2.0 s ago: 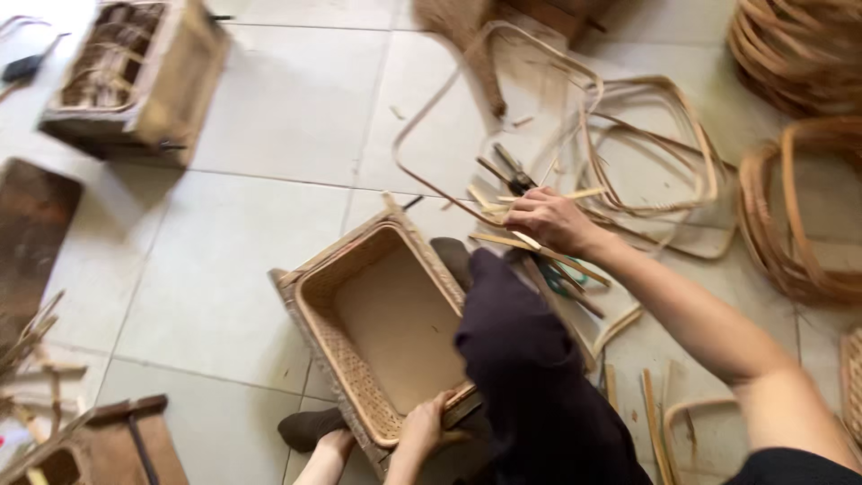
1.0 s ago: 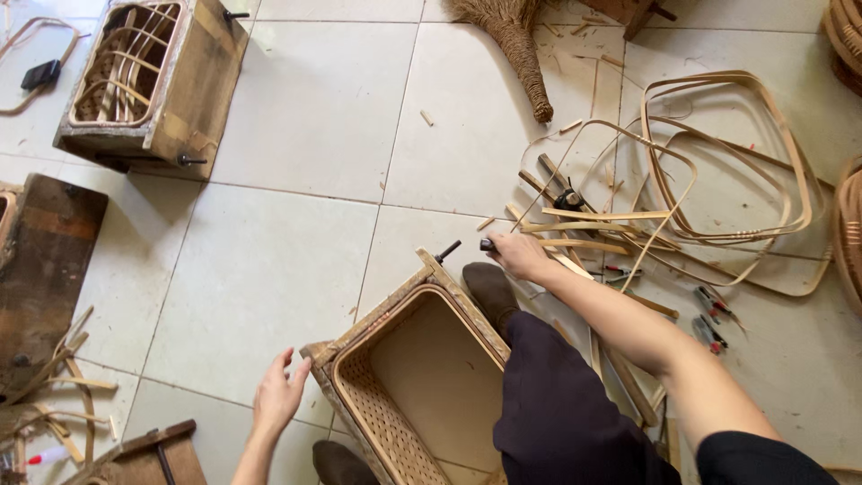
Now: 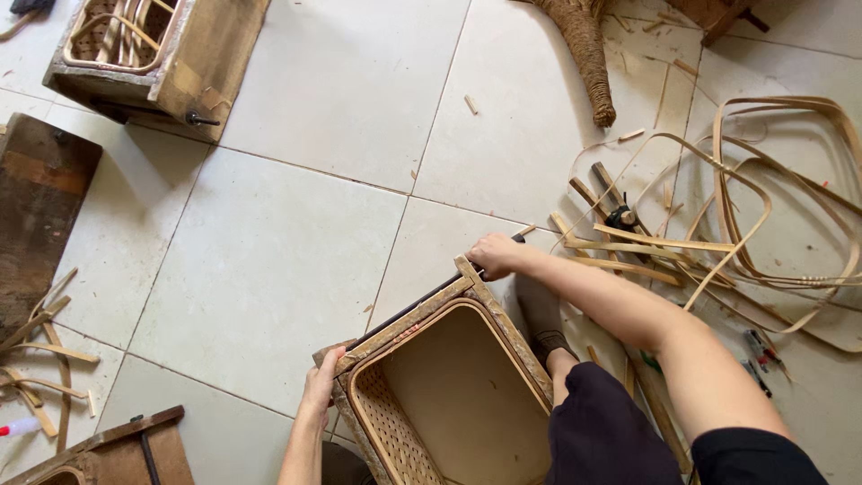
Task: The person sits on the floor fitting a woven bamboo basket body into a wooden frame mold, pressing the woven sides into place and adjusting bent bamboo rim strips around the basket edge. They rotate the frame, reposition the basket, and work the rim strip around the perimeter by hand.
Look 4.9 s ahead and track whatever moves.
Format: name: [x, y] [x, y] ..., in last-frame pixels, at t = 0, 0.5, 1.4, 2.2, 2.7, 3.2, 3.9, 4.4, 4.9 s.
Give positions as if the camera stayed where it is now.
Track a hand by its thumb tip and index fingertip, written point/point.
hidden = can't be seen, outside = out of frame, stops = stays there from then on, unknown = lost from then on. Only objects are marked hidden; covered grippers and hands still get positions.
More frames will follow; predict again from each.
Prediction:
woven bamboo basket body: [447, 397] [450, 394] [448, 399] [431, 406] [431, 403] [432, 406] [446, 402] [454, 399] [461, 399]
dark metal socket wrench: [505, 249] [507, 248] [494, 253] [494, 256] [493, 256] [494, 253] [533, 228] [527, 264] [519, 310]
left hand: [340, 351]/[347, 362] [340, 350]/[350, 352] [329, 349]/[323, 356] [312, 355]/[289, 359] [311, 357]/[293, 358] [313, 358]/[299, 361] [325, 352]/[311, 351] [334, 343]/[329, 340] [392, 417]/[364, 401]
right hand: [481, 272]/[476, 264] [464, 257]/[467, 253] [474, 257]/[466, 235] [455, 255]/[450, 251] [455, 261]/[454, 260] [458, 260]/[455, 256] [495, 245]/[486, 239] [406, 303]/[379, 304] [503, 341]/[499, 282]

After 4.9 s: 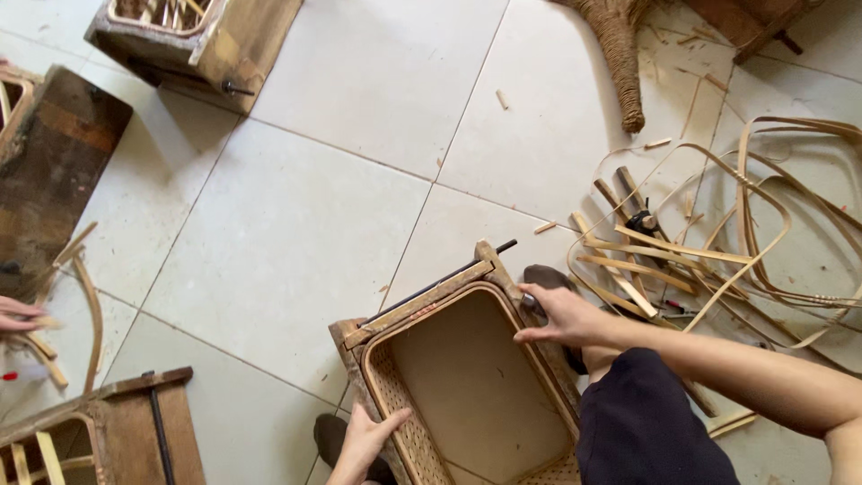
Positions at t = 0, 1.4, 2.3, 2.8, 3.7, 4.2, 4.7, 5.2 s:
wooden box mold with bolts: [465, 377] [361, 269] [345, 272] [345, 269] [344, 268] [347, 264] [339, 268] [341, 268]
woven bamboo basket body: [467, 388] [359, 268] [341, 272] stops
dark metal socket wrench: [532, 306] [516, 322] [541, 312] [549, 316] [555, 309] [554, 309] [556, 307] [560, 306]
left hand: [397, 400]/[368, 383] [371, 417]/[370, 418] [354, 422]/[360, 428] [357, 421]/[359, 424] [351, 424]/[338, 422] [352, 418]/[334, 425] [348, 420]/[331, 420] [347, 416]/[335, 412]
right hand: [514, 335]/[515, 277] [517, 338]/[507, 326] [510, 336]/[510, 332] [521, 337]/[507, 306] [515, 323]/[505, 310] [515, 325]/[508, 302] [505, 320]/[497, 314] [514, 317]/[501, 309]

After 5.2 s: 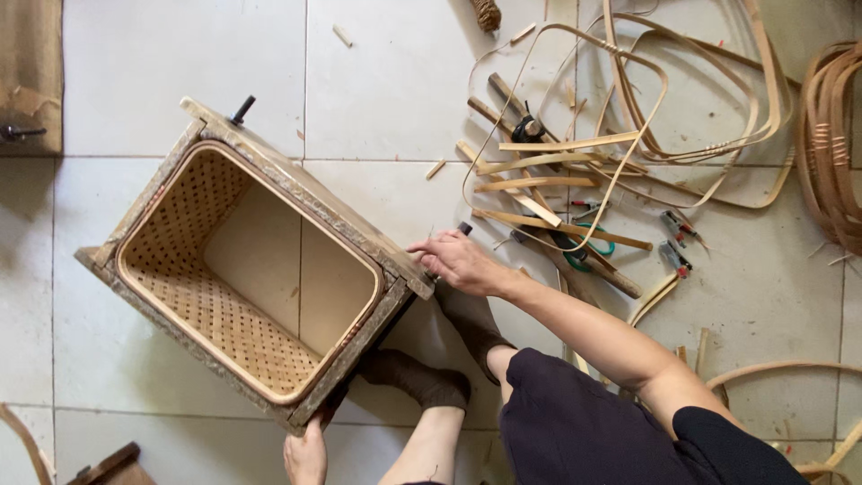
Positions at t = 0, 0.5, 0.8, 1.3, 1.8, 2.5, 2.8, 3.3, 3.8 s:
wooden box mold with bolts: [252, 269] [254, 272] [251, 269] [254, 269] [253, 270] [256, 267] [258, 261] [270, 257] [269, 251]
dark metal socket wrench: [454, 240] [456, 241] [453, 241] [490, 226] [474, 223] [469, 224] [457, 224] stops
left hand: [315, 408]/[305, 407] [317, 407]/[306, 403] [313, 409]/[304, 413] [314, 410]/[308, 412] [314, 408]/[308, 409] [316, 405]/[309, 410] [317, 403]/[309, 415] [324, 395]/[310, 398] [335, 386]/[324, 369]
right hand: [427, 261]/[415, 257] [425, 263]/[414, 257] [423, 261]/[412, 264] [484, 234]/[466, 234] [426, 256]/[417, 251] [427, 260]/[419, 258] [434, 243]/[422, 249] [431, 297]/[411, 241] [423, 263]/[413, 224]

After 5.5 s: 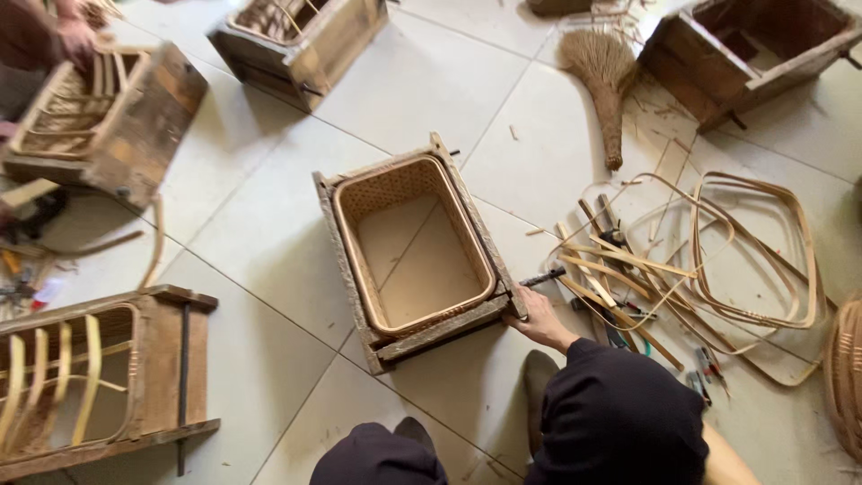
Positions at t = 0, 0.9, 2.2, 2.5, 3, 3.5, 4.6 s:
wooden box mold with bolts: [418, 253] [411, 267] [405, 284] [405, 284] [405, 284] [409, 286] [411, 274]
woven bamboo basket body: [414, 244] [410, 259] [408, 277] [408, 277] [412, 276] [413, 276] [402, 270]
left hand: outside/[488, 452] [452, 343]/[448, 336] [459, 366]/[459, 349] [455, 369]/[455, 352] [462, 367]/[461, 351] [464, 366]/[463, 349] [359, 331]/[331, 298]
right hand: [499, 316]/[506, 275] [504, 354]/[510, 314] [523, 368]/[523, 366] [530, 368]/[522, 357] [519, 393]/[517, 336] [520, 384]/[515, 330] [470, 340]/[458, 306]

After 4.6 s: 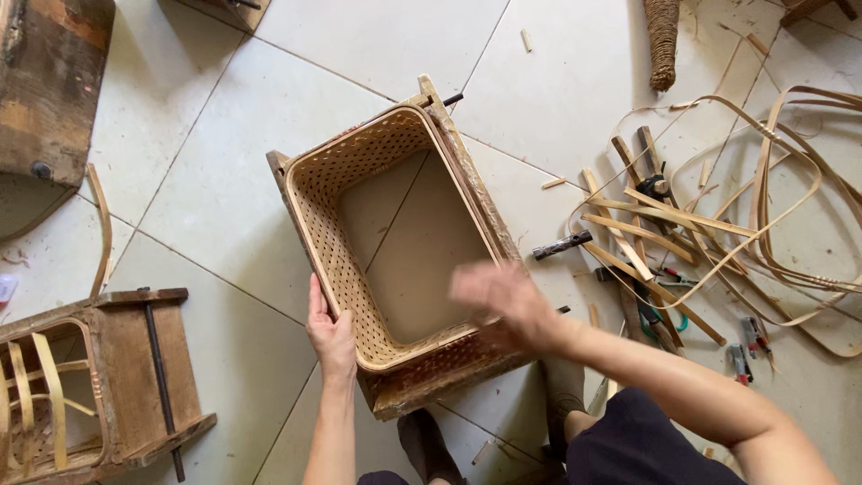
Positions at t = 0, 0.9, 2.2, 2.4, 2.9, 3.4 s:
woven bamboo basket body: [393, 236] [405, 227] [398, 230] [393, 210] [386, 164] [421, 181]
left hand: [350, 310]/[313, 273] [350, 298]/[313, 257] [344, 300]/[307, 255] [320, 290]/[286, 234] [302, 266]/[272, 208] [329, 245]/[300, 214]
right hand: [479, 327]/[462, 294] [509, 392]/[471, 378] [494, 278]/[490, 217] [505, 258]/[497, 195] [519, 164]/[503, 122] [546, 192]/[551, 149]

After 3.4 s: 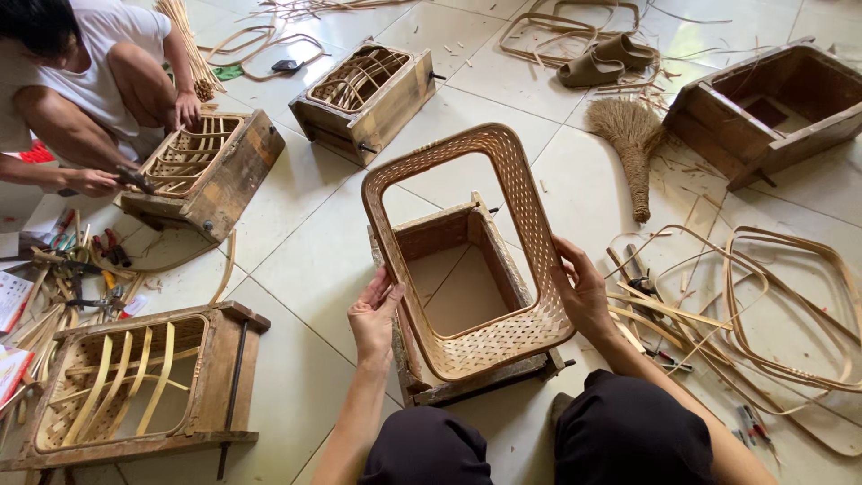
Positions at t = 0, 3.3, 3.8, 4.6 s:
wooden box mold with bolts: [461, 299] [461, 299] [442, 281] [433, 282]
left hand: [400, 287]/[384, 267] [390, 359]/[353, 318] [416, 410]/[398, 383] [411, 412]/[399, 401]
right hand: [552, 269]/[554, 239] [621, 355]/[599, 327] [481, 386]/[458, 368] [532, 385]/[540, 329]

